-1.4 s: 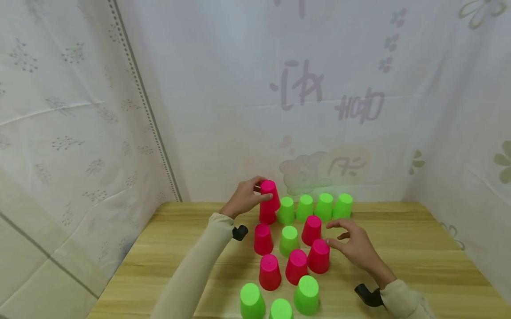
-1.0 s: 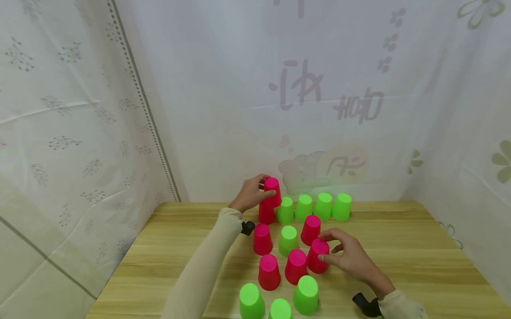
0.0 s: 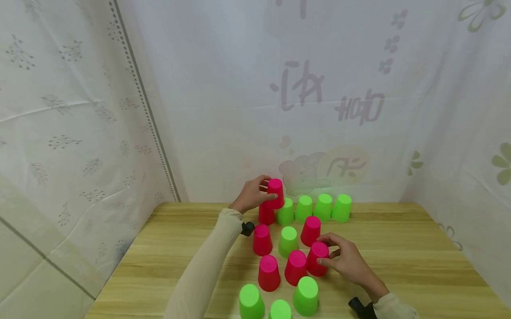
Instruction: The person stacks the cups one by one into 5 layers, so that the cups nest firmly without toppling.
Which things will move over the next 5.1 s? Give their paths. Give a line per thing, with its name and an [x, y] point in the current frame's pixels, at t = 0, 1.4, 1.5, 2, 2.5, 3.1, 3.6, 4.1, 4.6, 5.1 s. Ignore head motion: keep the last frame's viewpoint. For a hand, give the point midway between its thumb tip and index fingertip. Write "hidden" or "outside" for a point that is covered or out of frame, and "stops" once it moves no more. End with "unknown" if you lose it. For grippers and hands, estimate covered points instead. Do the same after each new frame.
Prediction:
pink plastic cup: [318, 259] [315, 244] [314, 243] [306, 223] [299, 205] [296, 197] [297, 194] [297, 193] [303, 194] [303, 194]
pink plastic cup: [263, 240] [263, 240] [263, 240] [262, 241] [263, 241] [262, 242] [262, 243] [262, 239] [263, 229] [275, 214]
left hand: [269, 189] [259, 228] [258, 230] [259, 234] [258, 238] [257, 240] [257, 240] [256, 235] [260, 226] [271, 210]
right hand: [311, 252] [310, 236] [309, 233] [301, 214] [291, 197] [288, 187] [289, 184] [294, 183] [306, 195] [304, 221]

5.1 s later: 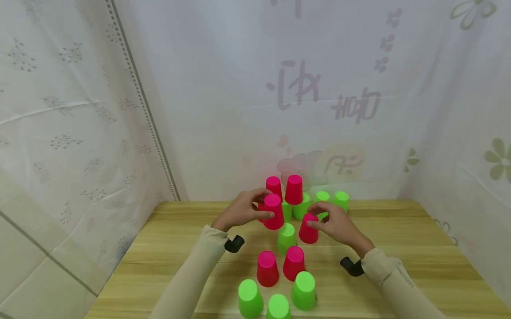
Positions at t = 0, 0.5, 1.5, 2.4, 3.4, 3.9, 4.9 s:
pink plastic cup: [272, 212] [293, 198] [313, 184] stops
green plastic cup: [303, 291] [303, 291] [303, 291] [303, 293] [303, 294] [305, 293] [322, 262]
left hand: [269, 207] [290, 193] [309, 177] [309, 181] [307, 179] [295, 178] [267, 228]
right hand: [301, 219] [300, 259] [298, 290] [296, 290] [297, 289] [297, 286] [317, 255]

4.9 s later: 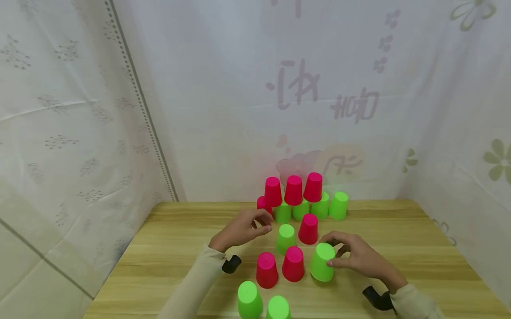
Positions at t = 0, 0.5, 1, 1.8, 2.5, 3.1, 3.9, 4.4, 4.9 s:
green plastic cup: [323, 262] [328, 242] [339, 219] [337, 190] stops
pink plastic cup: [267, 270] [267, 270] [267, 270] [267, 272] [267, 271] [267, 270] [262, 263] [262, 246] [264, 229]
left hand: [267, 228] [264, 258] [264, 267] [263, 268] [263, 268] [263, 268] [258, 258] [258, 241] [261, 223]
right hand: [317, 255] [323, 234] [334, 212] [332, 181] [330, 178] [331, 177] [343, 192] [335, 212] [315, 234]

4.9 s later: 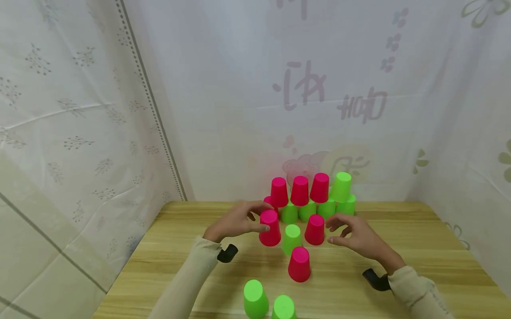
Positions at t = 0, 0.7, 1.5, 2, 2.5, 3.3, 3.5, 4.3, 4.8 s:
pink plastic cup: [269, 228] [280, 194] [289, 168] stops
pink plastic cup: [299, 264] [299, 265] [298, 265] [298, 266] [298, 266] [300, 264] [303, 262] [312, 242] [316, 223]
left hand: [266, 222] [278, 186] [286, 157] [285, 161] [285, 161] [268, 171] [264, 185] [255, 247] [249, 272]
right hand: [320, 234] [295, 259] [291, 261] [291, 262] [290, 262] [292, 258] [296, 255] [307, 235] [312, 215]

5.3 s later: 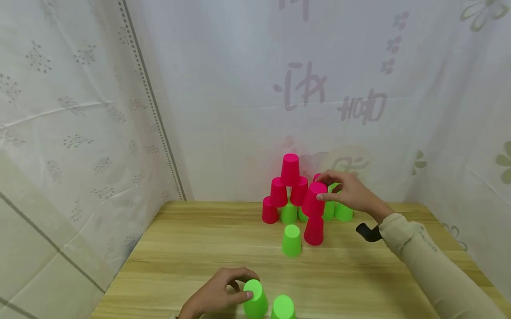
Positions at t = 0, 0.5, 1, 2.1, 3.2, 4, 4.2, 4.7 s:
pink plastic cup: [315, 200] [318, 183] [316, 172] [311, 168] [316, 167] stops
green plastic cup: [255, 299] [255, 299] [255, 300] [255, 300] [251, 279] [265, 242] [271, 232] [293, 207]
left hand: [249, 291] [250, 298] [249, 298] [250, 300] [245, 276] [261, 239] [267, 228] [290, 202]
right hand: [311, 192] [313, 171] [311, 162] [307, 158] [323, 167] [309, 223] [297, 247] [280, 309]

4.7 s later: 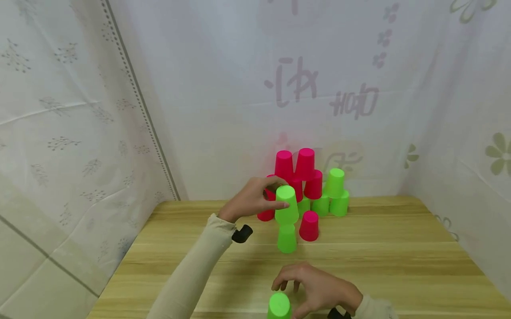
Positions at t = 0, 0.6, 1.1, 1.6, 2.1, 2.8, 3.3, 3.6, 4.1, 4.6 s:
green plastic cup: [286, 205] [313, 175] [326, 163] stops
green plastic cup: [279, 307] [279, 308] [279, 306] [279, 303] [278, 304] [279, 303] [276, 304] [277, 303] [282, 300] [284, 289]
left hand: [283, 200] [312, 168] [324, 156] [329, 151] [325, 156] [324, 155] [326, 152] [320, 154] [290, 167] [266, 215]
right hand: [274, 308] [271, 312] [271, 310] [270, 307] [270, 307] [270, 305] [269, 308] [270, 307] [274, 299] [277, 283]

